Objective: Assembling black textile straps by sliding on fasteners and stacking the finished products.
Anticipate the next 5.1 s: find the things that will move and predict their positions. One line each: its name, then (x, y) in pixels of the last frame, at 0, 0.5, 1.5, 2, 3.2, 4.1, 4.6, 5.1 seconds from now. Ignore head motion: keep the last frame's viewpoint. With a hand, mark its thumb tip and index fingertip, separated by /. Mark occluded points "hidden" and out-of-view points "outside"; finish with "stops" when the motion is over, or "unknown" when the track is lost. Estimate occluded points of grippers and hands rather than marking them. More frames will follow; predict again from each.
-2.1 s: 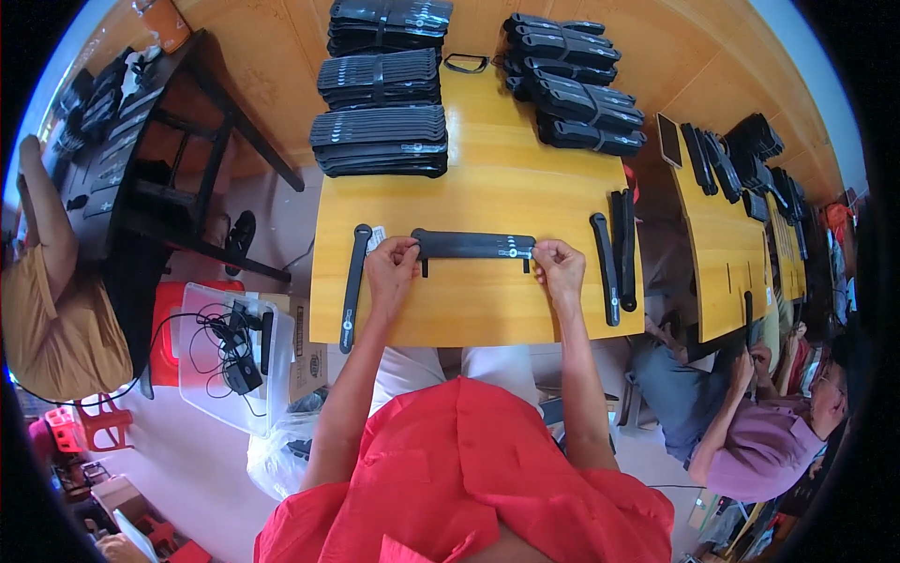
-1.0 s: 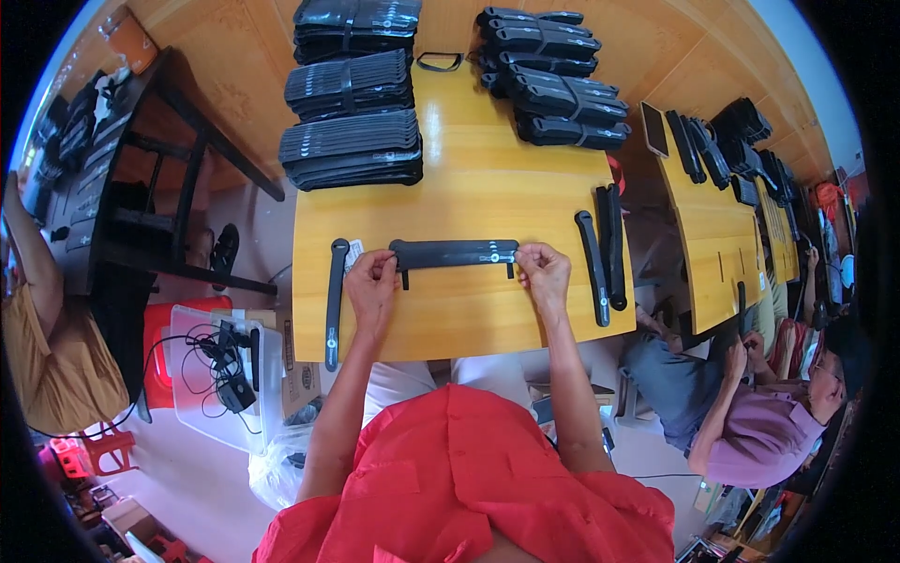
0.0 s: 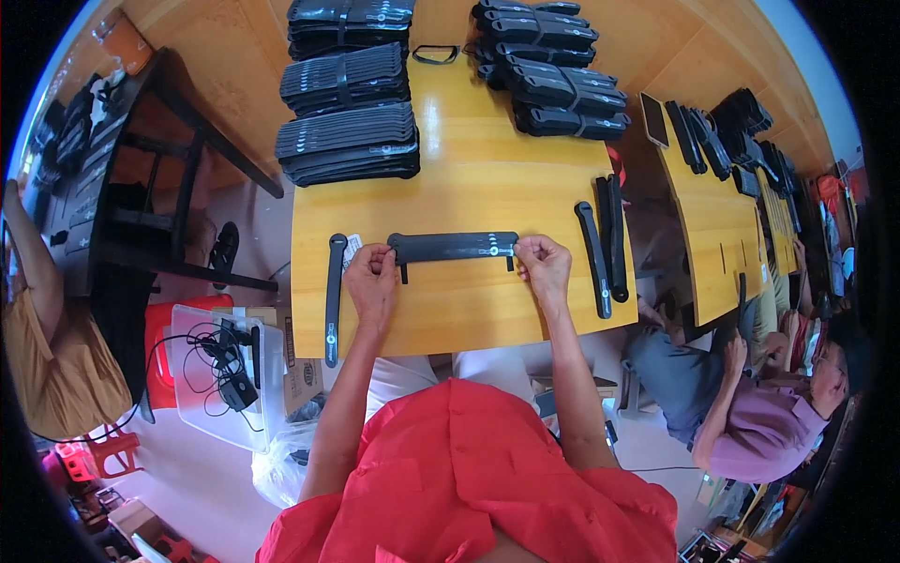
black textile strap with white logo: (454, 253) (455, 252) (455, 254) (456, 254) (443, 268) stops
bunch of black textile straps: (333, 300) (333, 300) (333, 300) (333, 300) (333, 300) (339, 290) (366, 296) (367, 286)
left hand: (391, 252)/(389, 251) (390, 250)/(389, 249) (390, 249)/(388, 247) (388, 249)/(386, 246) (445, 283)/(414, 239) (354, 323)/(364, 299) (403, 328)/(408, 295) (425, 340)/(422, 308)
right hand: (516, 244)/(518, 246) (517, 242)/(517, 244) (517, 240)/(518, 243) (516, 241)/(517, 244) (480, 266)/(497, 228) (447, 323)/(442, 311) (450, 352)/(441, 343) (453, 351)/(447, 346)

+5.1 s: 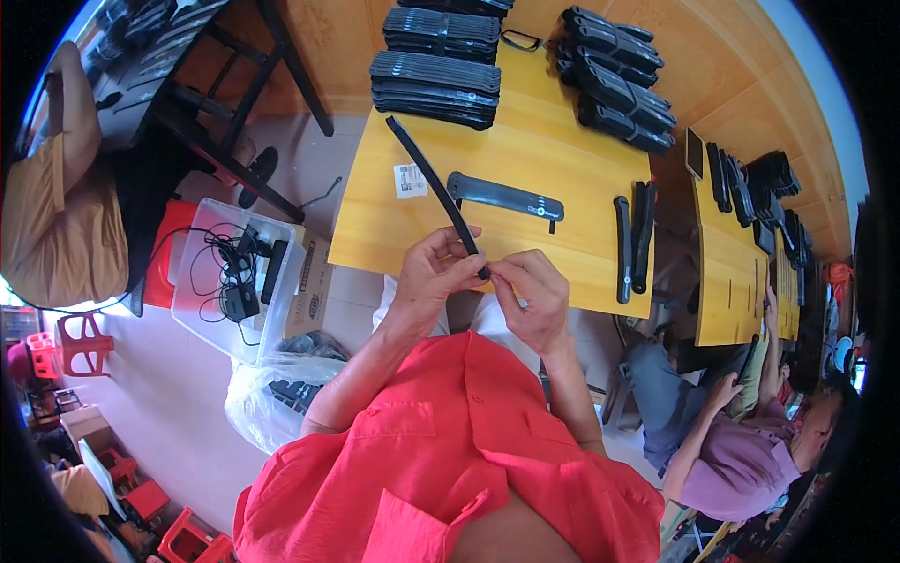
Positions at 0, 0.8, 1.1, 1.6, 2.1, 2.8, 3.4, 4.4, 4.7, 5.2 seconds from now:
bunch of black textile straps: (440, 191) (424, 190) (427, 194) (427, 190) (427, 192) (438, 188) (481, 217) (533, 269) (448, 275) (380, 210)
black textile strap with white logo: hidden hidden hidden hidden hidden hidden hidden (611, 190) (660, 184) (629, 238)
left hand: (478, 258)/(479, 232) (479, 257)/(470, 231) (480, 257)/(472, 231) (482, 258)/(473, 231) (474, 255)/(471, 231) (479, 267)/(477, 244) (470, 263)/(478, 278) (490, 313)/(480, 338) (422, 314)/(420, 342) (383, 245)/(380, 236)
right hand: (500, 276)/(499, 266) (496, 266)/(494, 259) (502, 266)/(498, 259) (498, 267)/(497, 260) (493, 258)/(492, 254) (499, 248)/(499, 242) (473, 294)/(485, 251) (650, 145)/(648, 166) (711, 167)/(703, 179) (678, 238)/(669, 230)

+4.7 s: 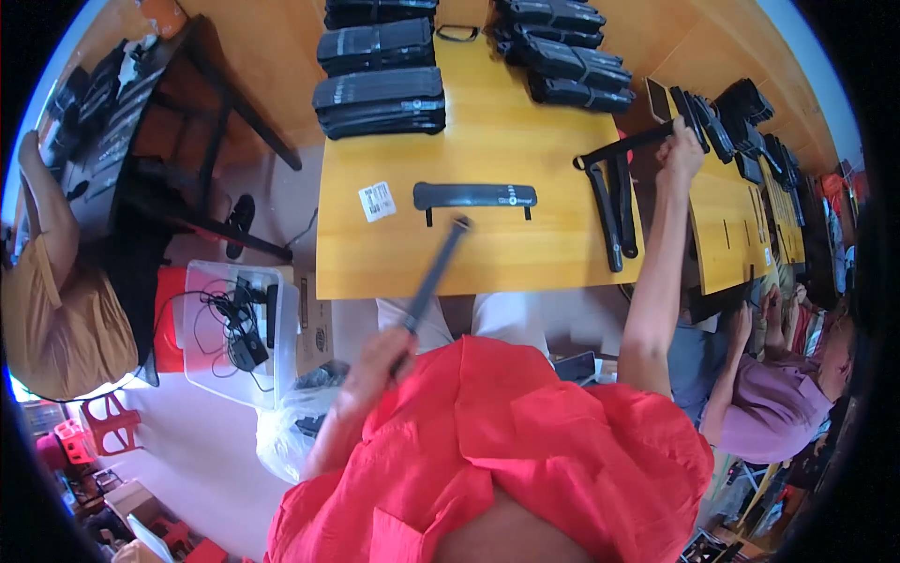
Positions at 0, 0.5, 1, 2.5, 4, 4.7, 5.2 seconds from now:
bunch of black textile straps: (429, 289) (355, 237) (346, 228) (347, 236) stops
black textile strap with white logo: (627, 144) (606, 206) (566, 242) (477, 207) stops
left hand: (412, 332)/(417, 358) (365, 270)/(361, 262) (372, 265)/(353, 242) (416, 205)/(414, 202) stops
right hand: (675, 113)/(670, 127) (655, 196)/(644, 190) (601, 257)/(592, 248) (534, 207)/(533, 203) stops

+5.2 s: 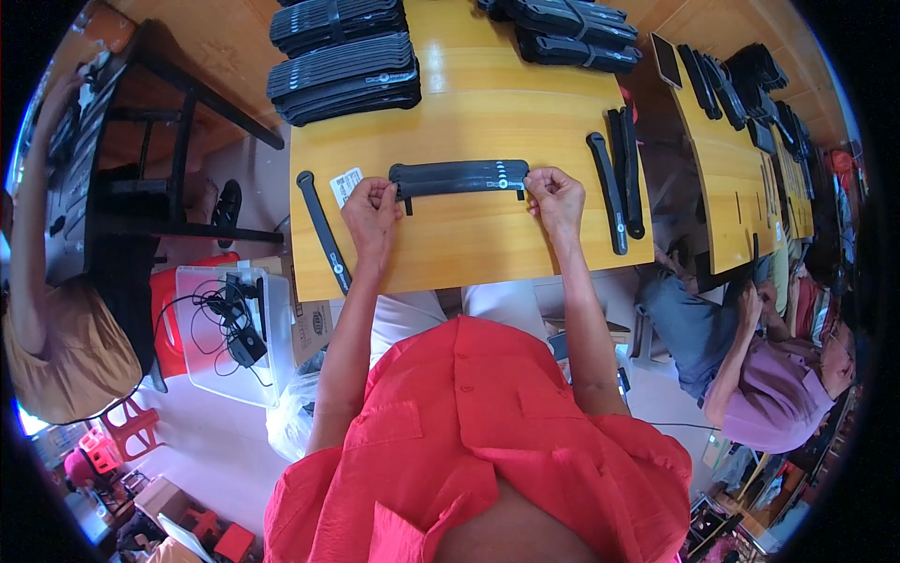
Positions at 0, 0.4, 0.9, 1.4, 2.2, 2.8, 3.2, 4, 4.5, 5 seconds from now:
bunch of black textile straps: (322, 232) (322, 232) (322, 232) (322, 232) (322, 232) (319, 243) (378, 209) (435, 195) (445, 177) (441, 171)
left hand: (392, 185)/(392, 185) (392, 184)/(391, 185) (391, 184)/(388, 185) (379, 187)/(375, 179) (400, 232)/(358, 201) (326, 282)/(333, 270) (422, 250)/(442, 239) (488, 260)/(491, 238) (495, 258)/(499, 231) (492, 248)/(494, 223)
right hand: (526, 178)/(528, 178) (526, 177)/(528, 179) (526, 176)/(528, 180) (533, 176)/(531, 177) (468, 209)/(485, 166) (362, 273)/(358, 246) (471, 275)/(465, 262) (519, 283)/(514, 278) (517, 273)/(512, 261) (514, 269)/(507, 260)

